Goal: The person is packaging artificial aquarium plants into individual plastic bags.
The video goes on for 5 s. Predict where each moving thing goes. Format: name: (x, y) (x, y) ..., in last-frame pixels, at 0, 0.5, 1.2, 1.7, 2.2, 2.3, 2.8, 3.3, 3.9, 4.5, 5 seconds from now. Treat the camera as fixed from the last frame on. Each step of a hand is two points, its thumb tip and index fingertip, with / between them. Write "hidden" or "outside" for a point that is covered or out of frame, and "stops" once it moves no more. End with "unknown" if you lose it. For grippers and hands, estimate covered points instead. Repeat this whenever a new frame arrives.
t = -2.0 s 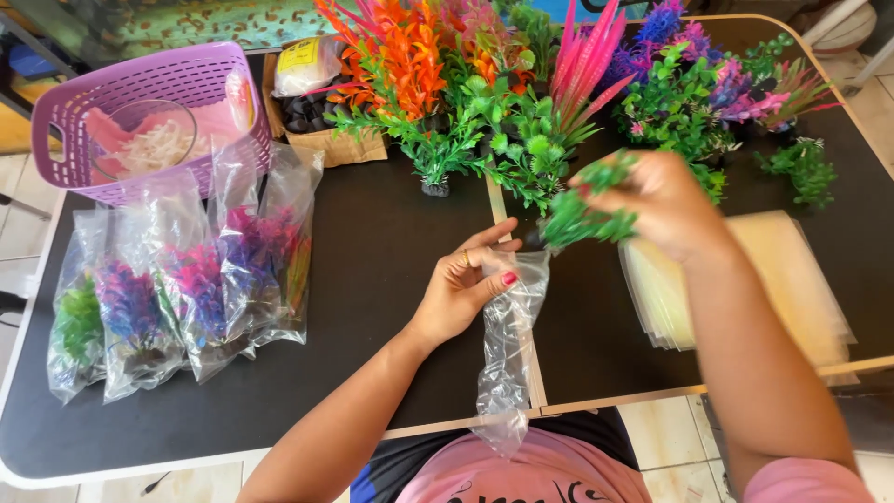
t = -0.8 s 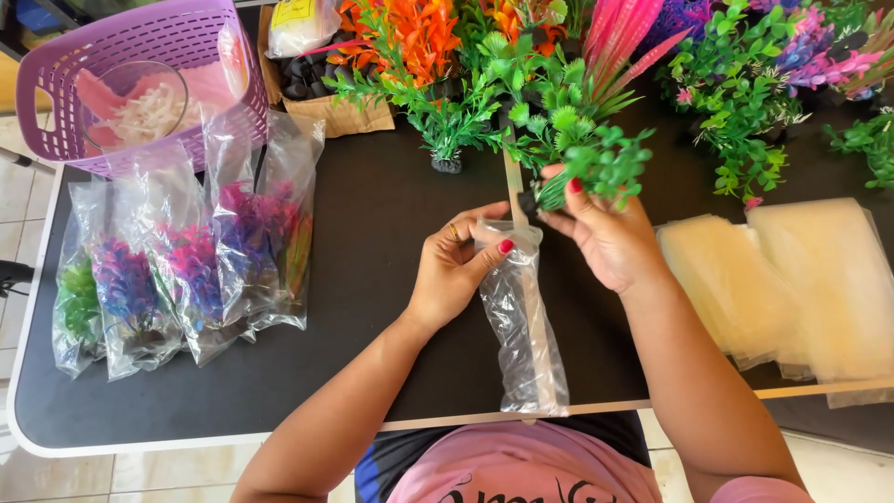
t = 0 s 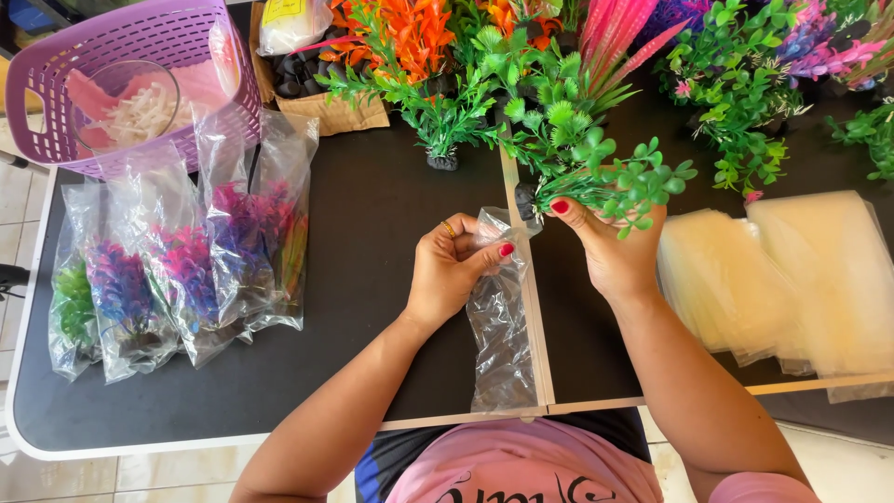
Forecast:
small green artificial plant: (609, 184) (578, 184) (542, 192) (515, 192) (509, 195) (507, 194) (494, 200) (481, 203) (486, 208) (496, 222) (500, 218)
clear plastic bag: (501, 313) (502, 315) (487, 321) (491, 324) (516, 325) (527, 328) (491, 325) (490, 329) (487, 329) (495, 334) (515, 335)
left hand: (510, 246)/(496, 238) (517, 249)/(501, 240) (525, 256)/(515, 228) (509, 235)/(504, 215) (481, 224)/(487, 229) (480, 217)/(491, 228) (476, 217)/(474, 223) (466, 211)/(461, 223) (464, 214)/(459, 221) (480, 222)/(466, 222) (483, 230)/(444, 215)
right hand: (562, 198)/(584, 177) (545, 207)/(561, 185) (526, 215)/(534, 198) (506, 243)/(525, 163) (513, 228)/(543, 152) (517, 223)/(542, 151) (512, 233)/(511, 228) (512, 230)/(531, 171) (510, 229)/(500, 217) (512, 227)/(507, 221) (524, 219)/(542, 176)

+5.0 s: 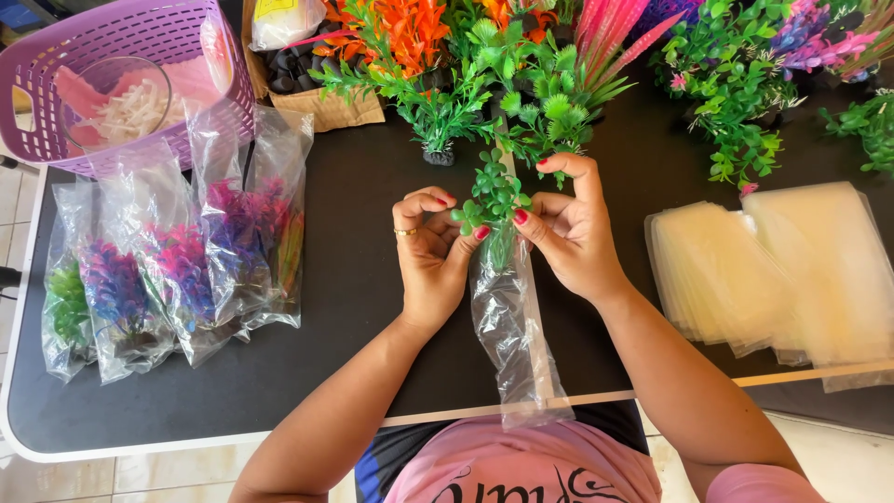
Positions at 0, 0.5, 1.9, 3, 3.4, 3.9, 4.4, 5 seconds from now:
small green artificial plant: (496, 212) (491, 223) (504, 224) (511, 230) (506, 235) (504, 252) (519, 206) (505, 210)
clear plastic bag: (513, 330) (505, 331) (538, 326) (549, 322) (534, 318) (508, 329) (514, 294) (510, 303)
left hand: (480, 225)/(440, 210) (477, 225)/(474, 218) (496, 230)/(493, 221) (503, 254)/(500, 239) (497, 241)/(500, 237) (499, 250)/(487, 232) (495, 243)/(486, 187) (519, 256)/(500, 250)
right hand: (520, 213)/(538, 170) (497, 234)/(496, 209) (516, 230)/(515, 208) (528, 229)/(524, 194) (516, 238)/(508, 194) (515, 239)/(507, 224) (540, 214)/(544, 167) (520, 227)/(526, 213)

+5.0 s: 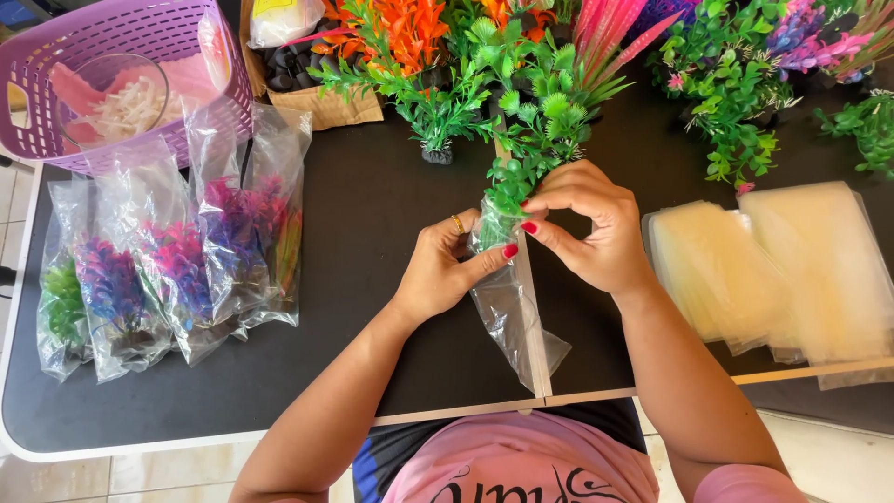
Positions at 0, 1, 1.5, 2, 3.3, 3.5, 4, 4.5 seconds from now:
small green artificial plant: (504, 207) (512, 213) (507, 209) (501, 212) (540, 222) (526, 204) (525, 208) (535, 225)
clear plastic bag: (510, 299) (506, 306) (501, 307) (503, 307) (501, 312) (497, 292) (498, 299) (494, 323)
left hand: (518, 252)/(499, 247) (526, 266)/(510, 255) (521, 261)/(497, 247) (511, 259)/(481, 245) (526, 276)/(528, 263) (514, 242)/(527, 243) (512, 254)/(526, 246) (513, 275)/(521, 268)
right hand: (519, 223)/(526, 209) (537, 215)/(543, 210) (532, 232)/(528, 208) (506, 238)/(507, 241) (628, 148)/(635, 138) (575, 172)/(581, 156) (562, 194)/(559, 195) (569, 214)/(568, 213)

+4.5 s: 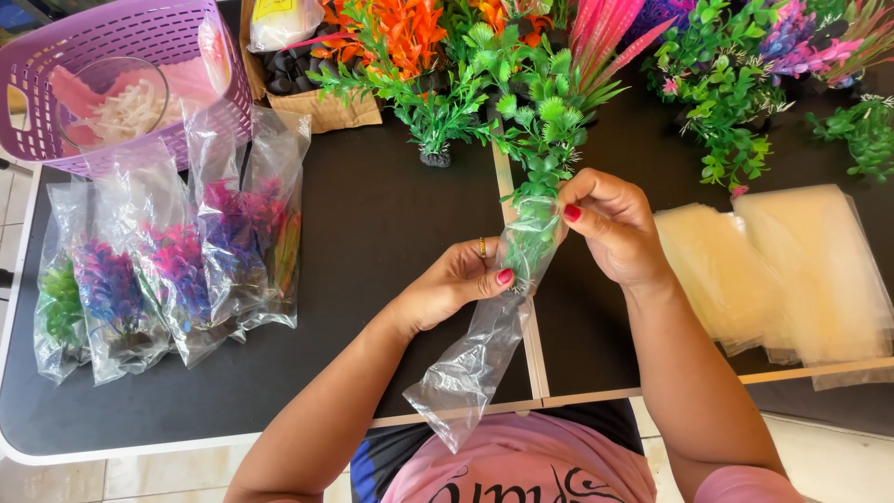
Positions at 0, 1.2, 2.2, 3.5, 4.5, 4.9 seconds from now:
small green artificial plant: (532, 226) (523, 233) (514, 231) (552, 269) (539, 249) (540, 254)
clear plastic bag: (492, 324) (506, 312) (496, 307) (523, 322) (521, 293) (523, 293)
left hand: (510, 276)/(518, 269) (525, 271)/(519, 256) (520, 261)/(495, 246) (540, 321)/(539, 301) (530, 291)/(525, 271) (533, 299)/(528, 278)
right hand: (566, 216)/(565, 214) (541, 218)/(551, 228) (513, 231)/(519, 236) (548, 220)/(561, 226) (569, 230)/(584, 234) (570, 219)/(568, 220)

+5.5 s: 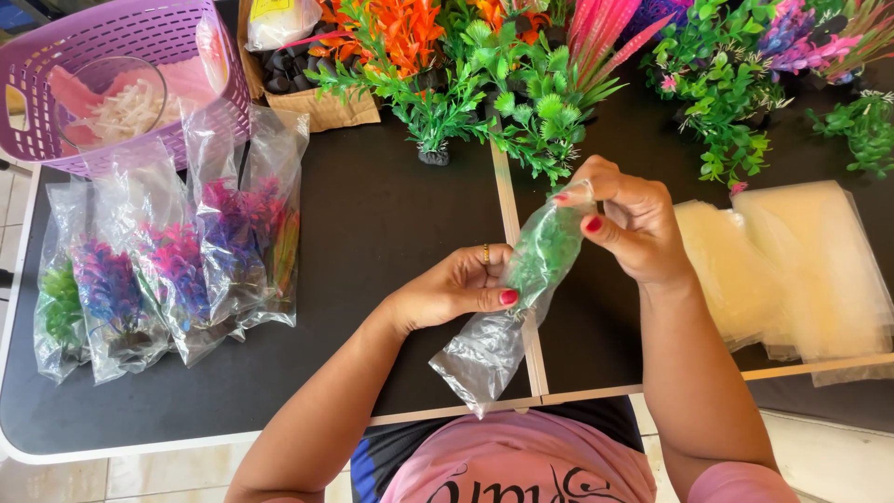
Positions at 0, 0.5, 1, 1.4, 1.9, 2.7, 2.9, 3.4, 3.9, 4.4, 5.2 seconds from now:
small green artificial plant: (543, 253) (549, 236) (534, 215) (547, 244) (554, 285) (529, 252) (552, 249) (534, 284) (531, 279) (522, 263) (515, 277)
clear plastic bag: (514, 296) (521, 253) (520, 224) (535, 255) (549, 289) (552, 239) (589, 236) (554, 256) (569, 233) (563, 225) (558, 243)
left hand: (518, 300)/(524, 285) (518, 278)/(508, 243) (500, 248)/(485, 228) (525, 281)/(511, 246) (548, 338)/(547, 307) (536, 285)/(526, 263) (535, 293)/(527, 231) (549, 325)/(548, 275) (530, 311)/(529, 288) (518, 291)/(513, 286) (504, 309)/(517, 295)
right hand: (582, 219)/(560, 205) (601, 220)/(586, 213) (595, 174)/(595, 189) (613, 178)/(615, 187) (615, 190)/(628, 183) (564, 223)/(539, 218) (585, 236)/(581, 229) (547, 235)/(567, 245) (647, 156)/(649, 150) (662, 136)/(654, 131) (670, 147)/(637, 167)

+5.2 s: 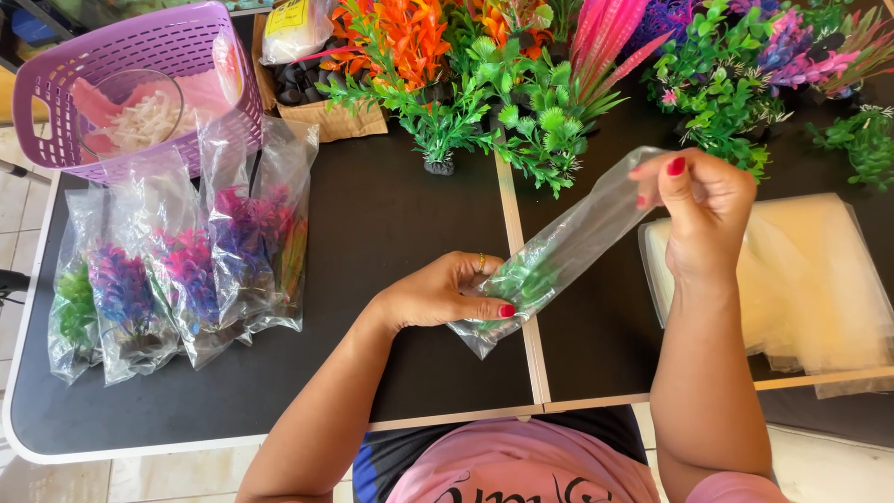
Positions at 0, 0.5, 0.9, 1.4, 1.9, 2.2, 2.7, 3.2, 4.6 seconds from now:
small green artificial plant: (520, 284) (519, 282) (518, 280) (520, 291) (521, 259) (525, 263) (533, 271) (528, 261) (417, 200)
clear plastic bag: (562, 250) (560, 251) (559, 250) (568, 256) (559, 209) (563, 222) (568, 236) (570, 218) (449, 113)
left hand: (509, 314)/(521, 301) (511, 311)/(515, 301) (510, 311)/(513, 298) (509, 320)/(521, 302) (517, 289)/(512, 279) (524, 297)/(517, 287) (523, 306)/(517, 293) (524, 304)/(515, 285) (403, 257)/(392, 209)
right hand: (671, 158)/(639, 178) (646, 156)/(641, 159) (656, 152)/(644, 157) (757, 136)/(739, 167) (542, 225)/(521, 197) (586, 175)/(554, 181) (672, 146)/(636, 141) (585, 172)/(559, 173) (696, 158)/(705, 131)

